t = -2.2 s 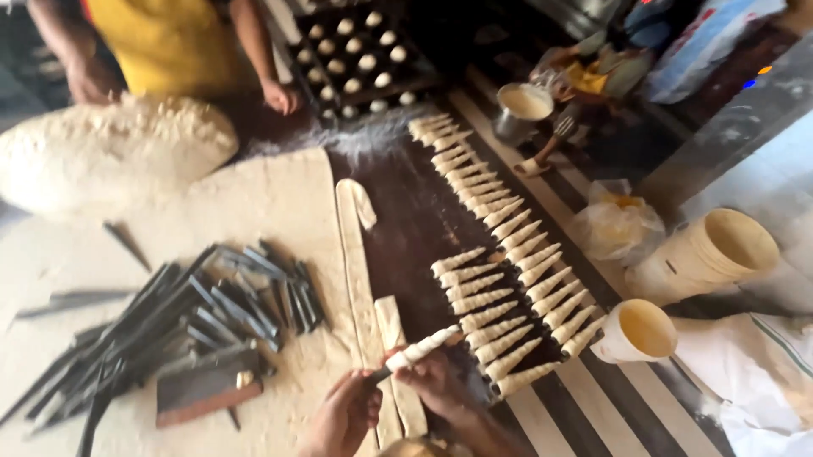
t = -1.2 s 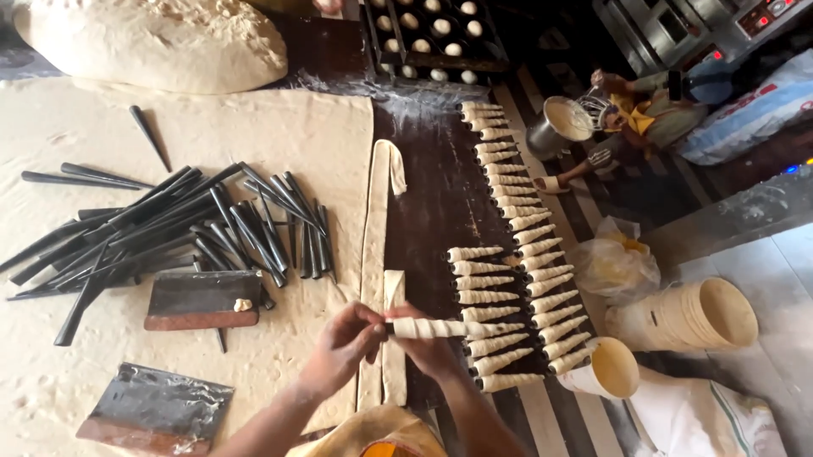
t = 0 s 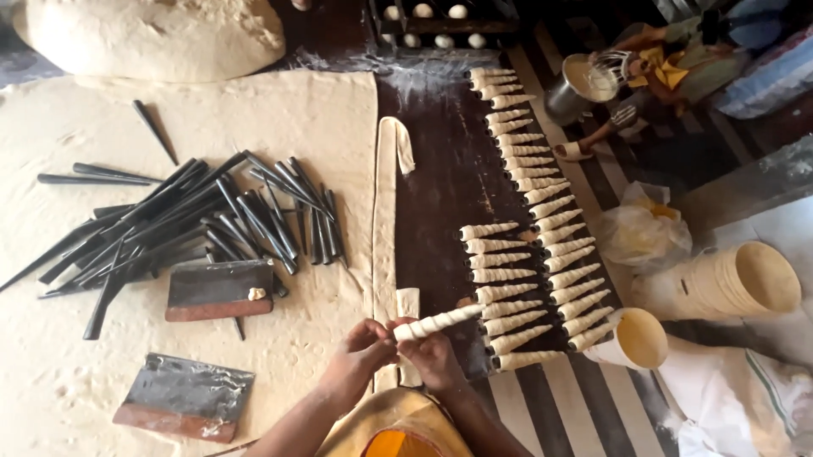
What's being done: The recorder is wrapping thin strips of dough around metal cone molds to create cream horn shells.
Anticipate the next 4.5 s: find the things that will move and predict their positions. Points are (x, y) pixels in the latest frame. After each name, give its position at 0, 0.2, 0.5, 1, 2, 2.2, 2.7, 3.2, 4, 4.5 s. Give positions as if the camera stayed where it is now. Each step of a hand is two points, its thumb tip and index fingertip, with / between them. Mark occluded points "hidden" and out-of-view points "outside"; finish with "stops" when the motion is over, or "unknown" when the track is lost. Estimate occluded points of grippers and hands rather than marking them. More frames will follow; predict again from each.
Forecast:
dough-wrapped metal cone: (436, 322) (438, 327) (436, 330) (439, 331) (434, 356) (415, 322) (431, 310) (489, 245) (477, 212) (477, 212)
metal cone mold: hidden hidden hidden hidden hidden hidden hidden hidden (276, 204) (286, 238)
thin dough strip: (408, 308) (405, 313) (407, 310) (404, 312) (451, 335) (451, 335) (451, 335) (451, 335) (451, 335) (407, 304)
left hand: (386, 334)/(385, 335) (384, 337)/(385, 339) (384, 338)/(384, 338) (388, 340)/(391, 340) (412, 368)/(410, 333) (399, 348)/(393, 331) (407, 325)/(407, 307) (466, 266)/(463, 252) (289, 223)/(280, 219) (292, 269)/(286, 259)
right hand: (399, 349)/(392, 330) (403, 348)/(399, 329) (399, 347)/(397, 328) (404, 351)/(397, 330) (391, 378)/(387, 365) (389, 363)/(387, 350) (405, 348)/(400, 331) (456, 302)/(463, 282) (429, 347)/(423, 335) (398, 358)/(402, 342)

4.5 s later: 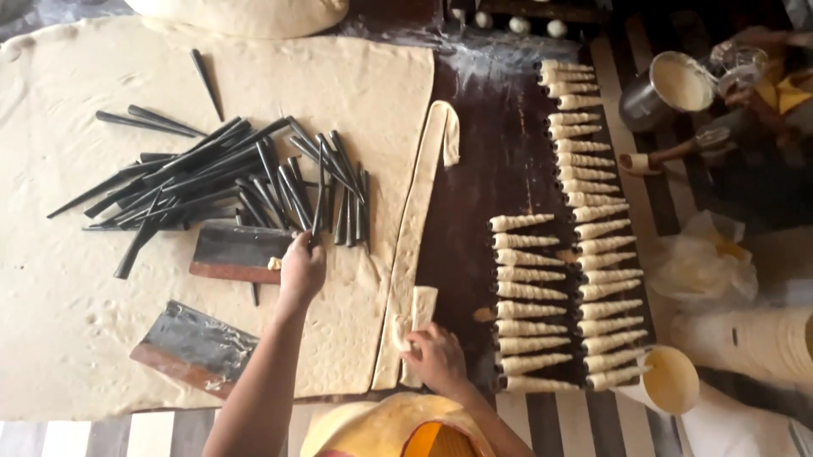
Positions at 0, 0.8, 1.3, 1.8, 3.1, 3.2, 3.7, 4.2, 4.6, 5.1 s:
metal cone mold: (318, 213) (348, 254) (422, 251) (412, 219) (416, 280) (409, 311) (431, 322) (422, 292) (402, 325) (402, 330)
thin dough strip: (412, 328) (412, 309) (400, 368) (397, 423) (408, 386) (405, 383) (395, 440) (411, 420) (423, 403) (454, 444)
left hand: (317, 246)/(314, 234) (346, 295)/(350, 288) (429, 290)/(428, 289) (436, 308)/(444, 292) (387, 309)/(392, 299) (377, 332)/(381, 315) (426, 336)/(422, 308) (412, 318)/(413, 307) (369, 342)/(376, 326) (370, 345)/(376, 333)
right hand: (402, 356)/(410, 341) (460, 273)/(485, 243) (415, 325)/(440, 282) (418, 317)/(416, 319) (445, 321)/(439, 309) (442, 319)/(435, 308) (427, 312)/(432, 285) (422, 324)/(417, 307) (432, 320)/(425, 313) (434, 331)/(423, 318)

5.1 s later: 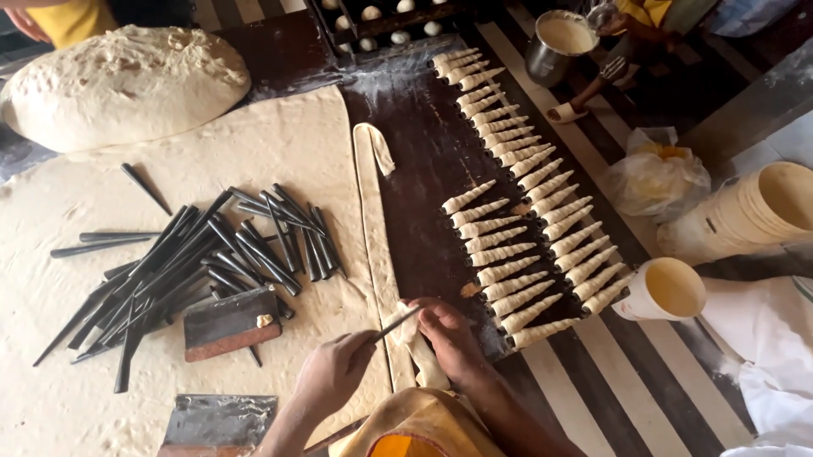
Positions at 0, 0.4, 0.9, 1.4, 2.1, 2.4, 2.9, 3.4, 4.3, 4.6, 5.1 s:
metal cone mold: (395, 325) (405, 329) (396, 331) (389, 353) (388, 335) (387, 336) (391, 327) (404, 318) (417, 318) (411, 318) (420, 316)
thin dough strip: (417, 348) (417, 354) (414, 353) (422, 368) (419, 353) (417, 357) (423, 356) (412, 350) (419, 356) stops
left hand: (371, 348)/(373, 337) (382, 363)/(386, 351) (380, 366)/(388, 351) (365, 365)/(393, 367) (373, 361)/(381, 345) (375, 360)/(381, 342) (370, 347)/(375, 333) (369, 337)/(380, 335) stops
right hand: (423, 314)/(410, 307) (420, 308)/(412, 295) (421, 309)/(413, 301) (424, 320)/(421, 314) (418, 311)/(409, 291) (405, 319)/(400, 297) (409, 316)/(396, 309) (413, 323)/(402, 310) (412, 328)/(406, 306) (408, 332)/(401, 310) (408, 334)/(401, 313)

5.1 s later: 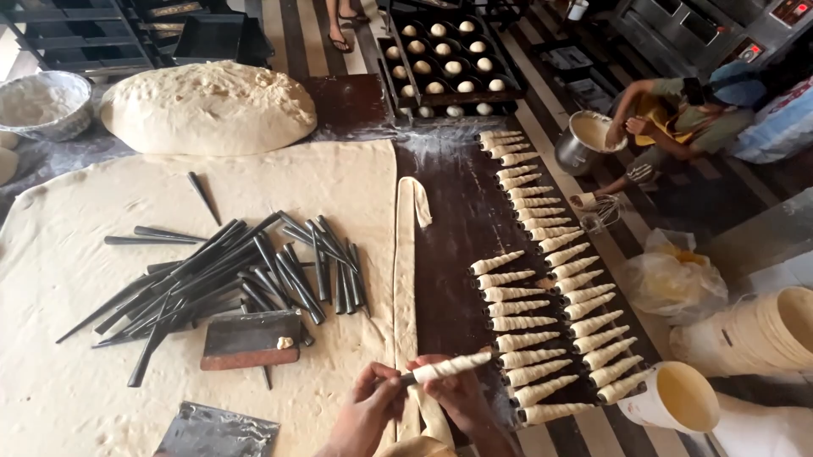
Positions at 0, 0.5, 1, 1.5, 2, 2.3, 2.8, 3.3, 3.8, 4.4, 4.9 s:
metal cone mold: (442, 368) (446, 371) (452, 373) (453, 381) (449, 378) (452, 373) (450, 368) (448, 368) (450, 369) (422, 386) (404, 332)
thin dough strip: (431, 413) (430, 419) (431, 424) (433, 434) (428, 439) (430, 438) (430, 434) (430, 440) (444, 429) (432, 434) (422, 417)
left hand: (394, 381)/(396, 382) (391, 379)/(397, 381) (395, 386)/(399, 386) (400, 391)/(402, 382) (397, 389)/(398, 386) (397, 388)/(396, 385) (397, 389)/(398, 383) (392, 385)/(396, 385) (408, 393)/(402, 391) (417, 408)/(401, 370) (388, 359)/(386, 349)
right hand: (428, 384)/(422, 362) (422, 389)/(420, 366) (425, 393)/(423, 366) (421, 398)/(420, 370) (420, 398)/(416, 374) (423, 395)/(417, 372) (417, 395)/(408, 376) (415, 395)/(410, 377) (430, 401)/(427, 386) (425, 398)/(414, 385) (418, 407)/(411, 377)

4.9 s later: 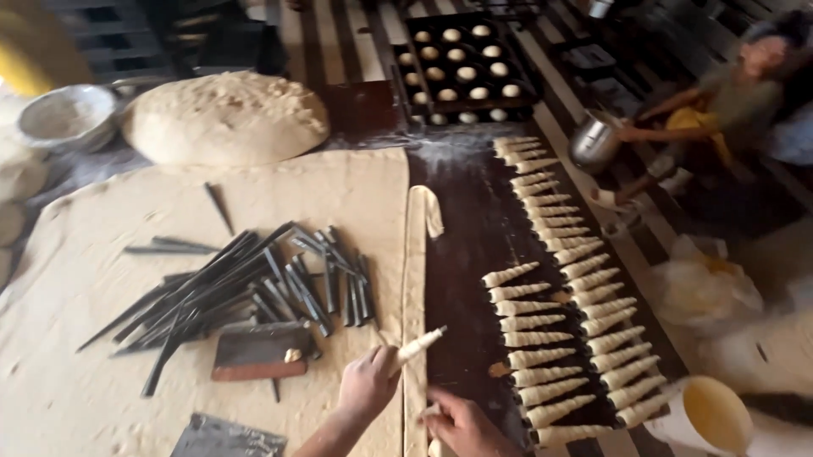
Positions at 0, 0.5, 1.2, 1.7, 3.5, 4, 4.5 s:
metal cone mold: (417, 345) (485, 320) (529, 244) (512, 257) stops
metal cone mold: hidden hidden hidden (338, 281) (451, 392) (444, 396) (420, 393)
thin dough strip: (432, 425) (416, 438) (416, 438) (433, 455) (441, 414) (442, 419) (435, 424)
left hand: (400, 370)/(398, 360) (474, 355)/(464, 323) (511, 265)/(510, 249) (344, 299)/(334, 287) unknown
right hand: (428, 421)/(422, 390) (460, 381)/(456, 380) (491, 361)/(488, 354) (446, 385)/(456, 386) (478, 383)/(472, 373) (492, 392)/(474, 375) (460, 384)/(457, 378)

